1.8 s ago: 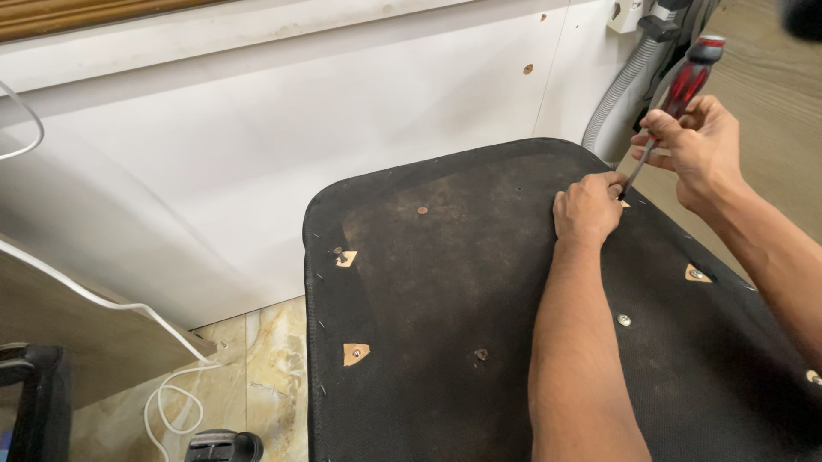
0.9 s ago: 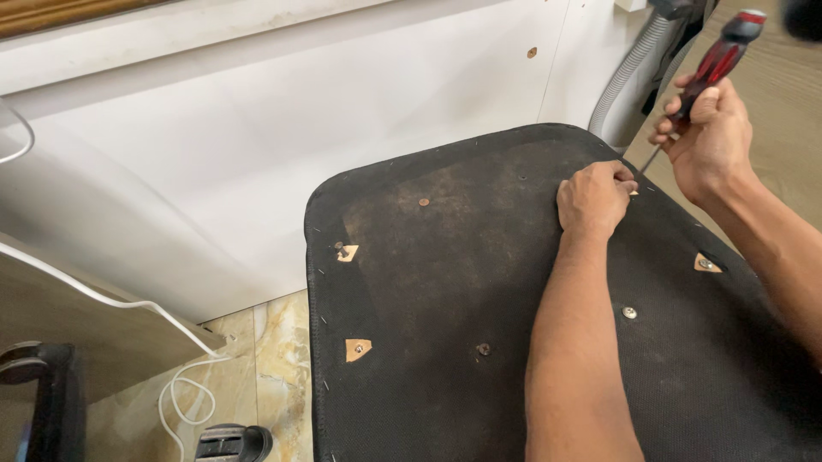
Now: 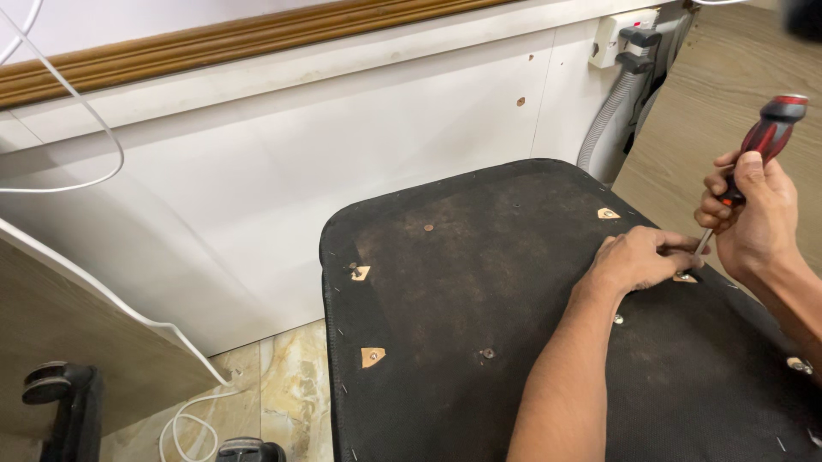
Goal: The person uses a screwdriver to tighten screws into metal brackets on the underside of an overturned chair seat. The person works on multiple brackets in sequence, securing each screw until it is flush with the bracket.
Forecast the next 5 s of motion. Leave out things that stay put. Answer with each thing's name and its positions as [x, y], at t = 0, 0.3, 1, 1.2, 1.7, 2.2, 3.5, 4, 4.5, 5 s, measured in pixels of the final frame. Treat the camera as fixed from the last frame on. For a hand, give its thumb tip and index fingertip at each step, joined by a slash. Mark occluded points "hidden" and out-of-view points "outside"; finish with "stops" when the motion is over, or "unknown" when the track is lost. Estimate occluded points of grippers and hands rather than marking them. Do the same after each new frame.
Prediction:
red and black screwdriver: [758, 151] [747, 150] [738, 160] [763, 159] [739, 178] [762, 175] [718, 163] [702, 171] [675, 161] [678, 163]
left hand: [699, 265]/[695, 249] [701, 263]/[697, 257] [695, 266]/[686, 262] [696, 271]/[684, 264] [691, 271]/[686, 267] [701, 275]/[683, 263] [706, 269]/[689, 258] [707, 271]/[693, 266] [673, 261]/[659, 253] [671, 262]/[655, 252]
right hand: [750, 150]/[726, 164] [748, 150]/[715, 154] [706, 158]/[716, 160] [735, 146]/[741, 159] [717, 163]/[729, 177] [729, 166]/[730, 179] [718, 185]/[721, 164] [713, 185]/[700, 172] [685, 174]/[672, 161] [684, 178]/[676, 165]

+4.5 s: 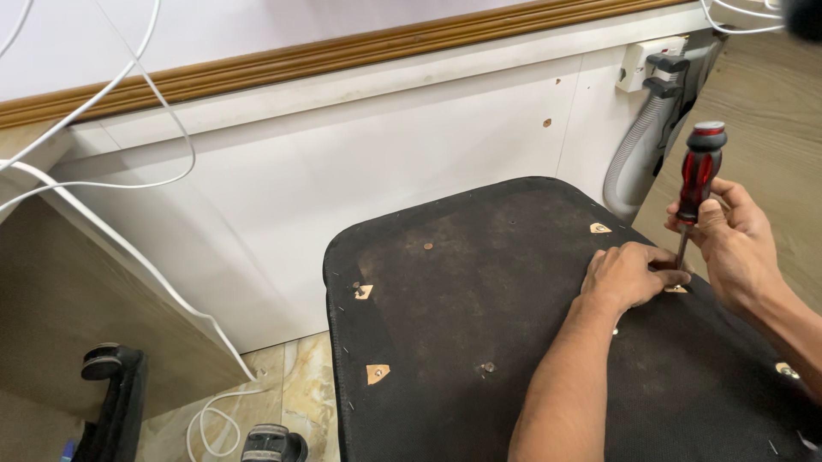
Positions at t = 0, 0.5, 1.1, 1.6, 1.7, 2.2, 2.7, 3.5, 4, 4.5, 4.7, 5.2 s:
red and black screwdriver: [695, 184] [698, 185] [730, 181] [691, 185] [671, 186] [557, 190] [528, 193] [538, 181] [532, 180] [548, 174] [544, 176] [534, 180]
left hand: [693, 282]/[680, 274] [691, 283]/[675, 273] [694, 283]/[680, 271] [687, 285]/[677, 279] [682, 285]/[668, 278] [582, 266]/[575, 256] [553, 266]/[548, 255] [560, 261]/[551, 252] [554, 260]/[545, 250] [562, 263]/[553, 258] [560, 261]/[551, 256] [556, 262]/[545, 255]
right hand: [705, 196]/[693, 184] [704, 200]/[696, 188] [723, 201]/[707, 190] [693, 204]/[680, 200] [680, 202]/[661, 202] [568, 197]/[547, 199] [543, 203]/[523, 205] [545, 193]/[534, 200] [537, 199]/[533, 198] [548, 194]/[549, 181] [559, 191]/[544, 194] [546, 190]/[530, 194]

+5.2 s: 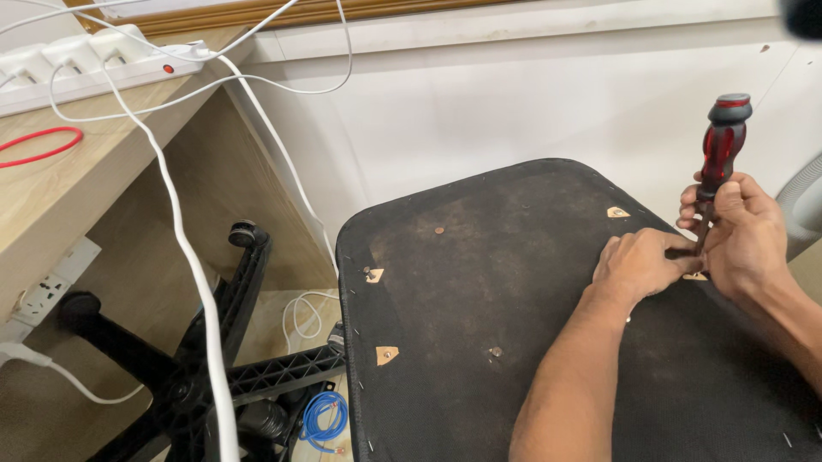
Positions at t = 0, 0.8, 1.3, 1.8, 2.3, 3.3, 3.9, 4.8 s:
red and black screwdriver: [715, 164] [680, 165] [716, 173] [788, 166] [816, 173] outside [811, 162] outside
left hand: [710, 267]/[695, 257] [681, 270]/[672, 261] [708, 271]/[700, 259] [759, 276]/[746, 264] [758, 279]/[751, 269] [771, 272]/[761, 264] [768, 272]/[759, 257] [777, 279]/[772, 264]
right hand: [728, 180]/[703, 181] [693, 177]/[667, 183] [715, 198]/[702, 195] [798, 180]/[769, 189] [804, 188]/[786, 196] outside/[801, 187] [810, 184]/[803, 194] outside/[806, 201]

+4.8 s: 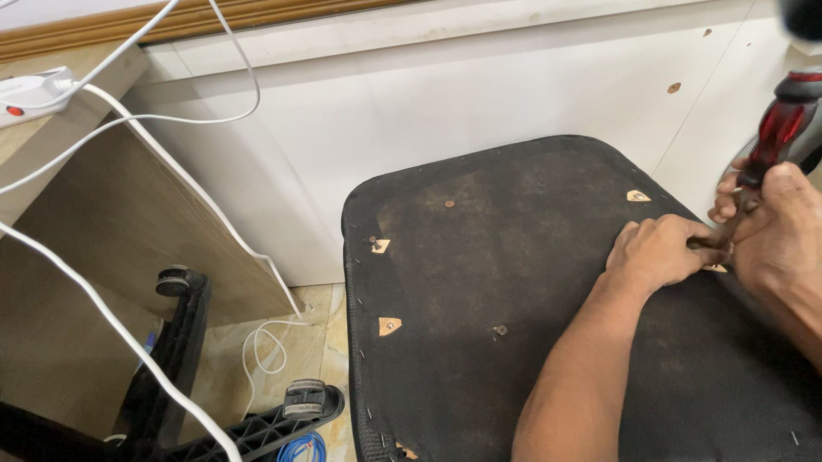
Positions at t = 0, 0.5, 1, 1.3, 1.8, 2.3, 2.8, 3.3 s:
red and black screwdriver: [768, 150] [765, 145] [761, 147] [751, 148] [777, 148] [775, 144] [747, 142] [747, 135]
left hand: [726, 261]/[719, 243] [727, 259]/[713, 249] [726, 262]/[714, 246] [722, 261]/[713, 246] [722, 264]/[715, 247] [719, 260]/[714, 246] [709, 256]/[702, 244] [711, 258]/[694, 258]
right hand: [776, 170]/[749, 183] [751, 174]/[751, 170] [767, 170]/[743, 186] [763, 180]/[741, 184] [753, 177]/[768, 170] [767, 163]/[757, 179] [733, 173]/[743, 173] [742, 167]/[738, 173]

